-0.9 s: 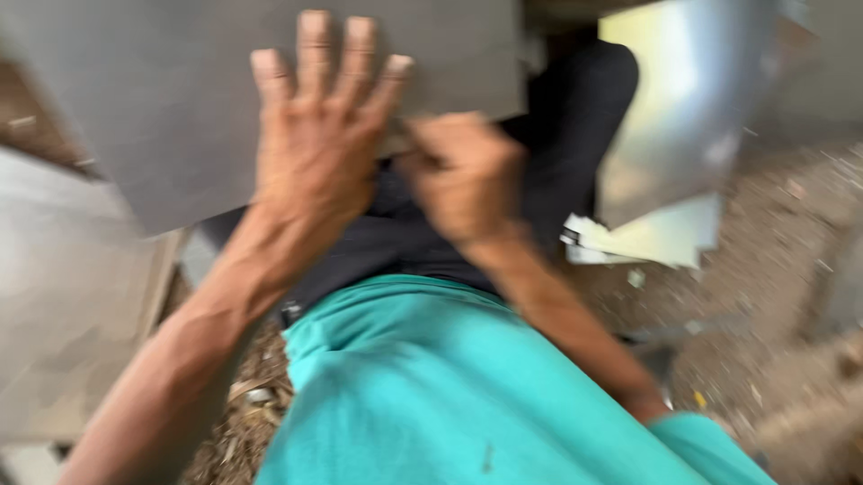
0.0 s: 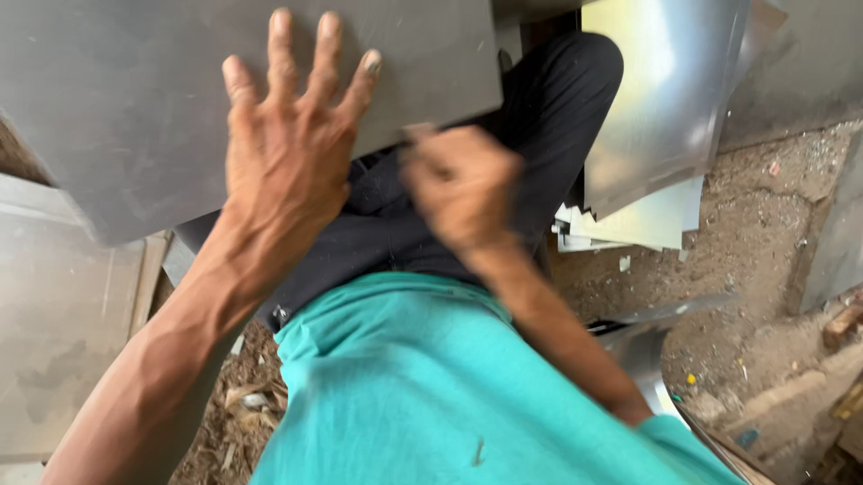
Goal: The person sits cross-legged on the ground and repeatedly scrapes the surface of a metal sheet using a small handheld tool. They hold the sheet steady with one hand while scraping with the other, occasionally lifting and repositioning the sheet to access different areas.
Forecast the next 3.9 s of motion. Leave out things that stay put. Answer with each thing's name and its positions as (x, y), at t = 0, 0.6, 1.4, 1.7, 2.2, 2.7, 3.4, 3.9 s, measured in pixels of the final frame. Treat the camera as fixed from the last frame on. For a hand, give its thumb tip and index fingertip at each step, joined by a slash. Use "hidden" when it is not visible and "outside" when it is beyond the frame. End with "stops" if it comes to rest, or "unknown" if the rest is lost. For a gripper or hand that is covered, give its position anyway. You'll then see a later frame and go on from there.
large gray metal sheet: (209, 74) (143, 46) (145, 56) (111, 21) (175, 35) (185, 39) (227, 42) (237, 36)
small dark scraping tool: (429, 151) hidden hidden (550, 131) hidden hidden (460, 130) (423, 138)
left hand: (316, 140)/(369, 58) (279, 131)/(325, 53) (267, 135)/(317, 64) (133, 156)/(187, 52) (288, 154)/(362, 68) (285, 153)/(360, 78) (340, 113)/(406, 40) (337, 117)/(395, 49)
right hand: (418, 136)/(429, 126) (398, 122)/(374, 121) (422, 112)/(415, 109) (549, 112)/(537, 107) unknown

